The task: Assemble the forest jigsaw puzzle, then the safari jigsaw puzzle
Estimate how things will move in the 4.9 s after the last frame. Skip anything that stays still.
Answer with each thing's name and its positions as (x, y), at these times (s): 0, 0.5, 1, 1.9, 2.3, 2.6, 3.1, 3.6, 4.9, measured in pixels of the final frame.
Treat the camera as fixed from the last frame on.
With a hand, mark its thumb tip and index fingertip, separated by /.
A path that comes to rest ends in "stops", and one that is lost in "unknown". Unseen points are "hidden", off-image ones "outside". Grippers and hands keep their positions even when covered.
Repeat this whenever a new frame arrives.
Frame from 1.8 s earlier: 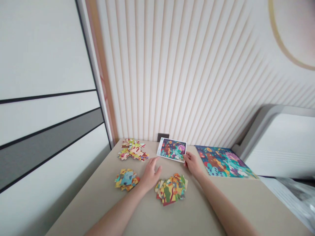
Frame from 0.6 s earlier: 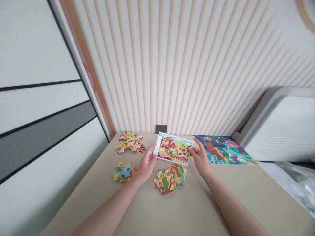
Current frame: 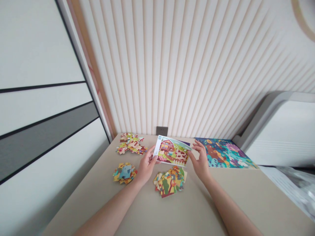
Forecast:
puzzle picture booklet: (172, 151) (165, 158) (166, 152) (174, 136) (170, 134) stops
pile of safari puzzle pieces: (170, 182) (170, 182) (170, 182) (170, 182) (170, 182) (170, 182) (171, 182) (175, 187) (178, 193)
left hand: (157, 156)/(155, 147) (155, 155)/(145, 141) (145, 151)/(147, 141) (159, 161)/(163, 157) (164, 169)/(166, 166) (162, 168)/(162, 165) (170, 192)/(166, 176) (175, 203)/(176, 179) (166, 171)/(167, 168)
right hand: (190, 152)/(192, 150) (188, 170)/(188, 175) (191, 160)/(189, 163) (184, 139)/(183, 139) (179, 135)/(180, 134) (185, 142)/(187, 138) (183, 177)/(179, 164) (188, 183)/(185, 174) (194, 159)/(190, 153)

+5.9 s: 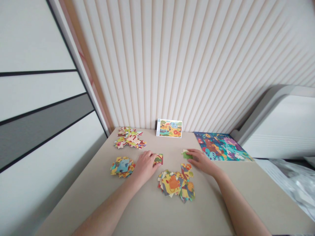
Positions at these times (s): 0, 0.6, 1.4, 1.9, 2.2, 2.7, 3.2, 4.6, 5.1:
green and yellow puzzle piece with blue patch: hidden hidden hidden (164, 163) (166, 172) (172, 158) (172, 161) (174, 169) (185, 174)
left hand: (159, 164)/(158, 157) (160, 163)/(160, 158) (167, 171)/(168, 170) (164, 158)/(164, 157) (169, 166)/(170, 160) (167, 161)/(167, 159) (170, 169)/(169, 158) (173, 179)/(171, 162) (158, 183)/(159, 175)
right hand: (190, 160)/(186, 154) (189, 158)/(187, 157) (179, 191)/(171, 173) (177, 176)/(171, 162) (172, 169)/(167, 165) (177, 160)/(177, 163) (179, 159)/(176, 162) (177, 161)/(175, 162) (186, 169)/(184, 169)

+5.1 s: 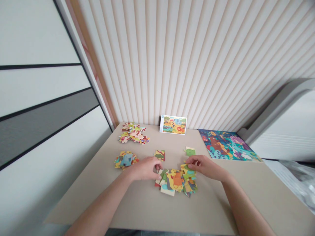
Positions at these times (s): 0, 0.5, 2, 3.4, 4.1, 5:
red branch puzzle piece: (160, 155) (160, 155) (160, 155) (160, 155) (165, 164) (164, 165)
dark green treetop puzzle piece: hidden (166, 174) (165, 175) (176, 154) (165, 148) (164, 149)
orange and yellow corner puzzle piece: (177, 180) (181, 182) (192, 204) stops
pile of safari puzzle pieces: (176, 181) (175, 181) (174, 187) (176, 183) stops
left hand: (160, 178)/(161, 170) (164, 171)/(164, 167) (170, 166)/(168, 169) (159, 158)/(159, 154) (161, 159)/(158, 156) (155, 155)/(163, 150)
right hand: (189, 166)/(187, 166) (177, 184)/(171, 174) (172, 176)/(171, 175) (183, 154)/(181, 156) (171, 147)/(169, 147) (172, 165)/(169, 159)

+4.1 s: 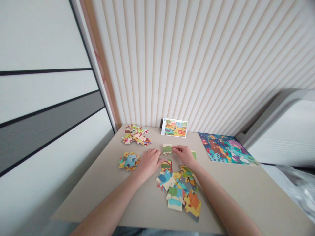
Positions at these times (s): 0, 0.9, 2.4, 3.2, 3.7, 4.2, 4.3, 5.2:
red branch puzzle piece: (166, 166) (166, 166) (208, 172) (216, 181) stops
orange and yellow corner puzzle piece: (193, 205) (193, 205) (193, 205) (201, 202) (208, 204) (218, 225) (228, 222) (228, 222)
cream puzzle piece with blue cloud: (175, 200) (175, 200) (175, 200) (172, 193) (170, 194) (168, 194) (167, 193) (166, 189)
pile of safari puzzle pieces: (177, 184) (177, 184) (177, 184) (185, 189) (185, 188) (185, 188) (182, 187) (182, 183)
left hand: (163, 160)/(161, 157) (157, 157)/(164, 152) (170, 166)/(173, 166) (172, 199)/(174, 177) (172, 203)/(179, 189) (169, 199)/(175, 182) (168, 198)/(172, 177) (165, 195)/(172, 179)
right hand: (173, 149)/(171, 149) (173, 167)/(170, 160) (214, 170)/(212, 166) (196, 200)/(195, 184) (202, 204)/(202, 188) (205, 211)/(200, 195) (190, 203)/(188, 182) (195, 189)/(191, 181)

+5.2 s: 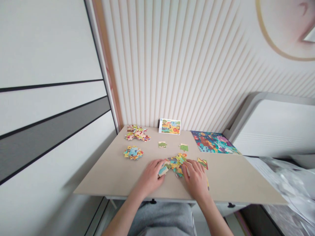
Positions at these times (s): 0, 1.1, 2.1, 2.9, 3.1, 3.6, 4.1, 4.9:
teal and yellow corner puzzle piece: hidden hidden (172, 172) (181, 168) (183, 169) (186, 174) (165, 179) (163, 180)
cream puzzle piece with blue cloud: (163, 170) (159, 167) hidden hidden hidden (162, 168) (167, 160) (167, 160)
pile of safari puzzle pieces: (176, 165) (174, 162) (173, 162) (174, 161) stops
left hand: (162, 175)/(168, 162) (160, 172)/(162, 158) (161, 174)/(170, 163) (164, 174)/(167, 163) (163, 172)/(165, 160) (164, 174)/(163, 168) (153, 162)/(157, 156) (160, 170)/(165, 162)
right hand: (186, 168)/(183, 164) (183, 169)/(181, 161) (178, 177)/(173, 166) (181, 170)/(179, 161) (184, 173)/(183, 163) (189, 167)/(187, 163) (167, 185)/(164, 182) (175, 160)/(177, 153)

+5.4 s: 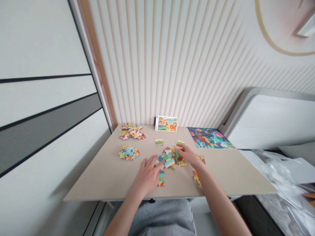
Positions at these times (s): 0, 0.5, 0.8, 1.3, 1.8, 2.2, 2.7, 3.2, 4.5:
teal and yellow corner puzzle piece: (161, 178) (161, 178) (159, 179) (158, 178) (157, 176) stops
cream puzzle piece with blue cloud: (169, 161) (175, 157) (177, 155) hidden hidden hidden hidden (187, 162) (187, 162)
pile of safari puzzle pieces: (172, 157) (172, 158) (176, 159) (174, 159) (176, 158) (180, 159) (184, 162) (187, 159) (187, 159)
left hand: (156, 171)/(165, 162) (157, 169)/(164, 160) (157, 168)/(159, 164) (155, 168)/(161, 163) (153, 167)/(158, 160) (152, 169)/(159, 166) (154, 161)/(159, 157) (156, 147)/(160, 144) (151, 180)/(158, 173)

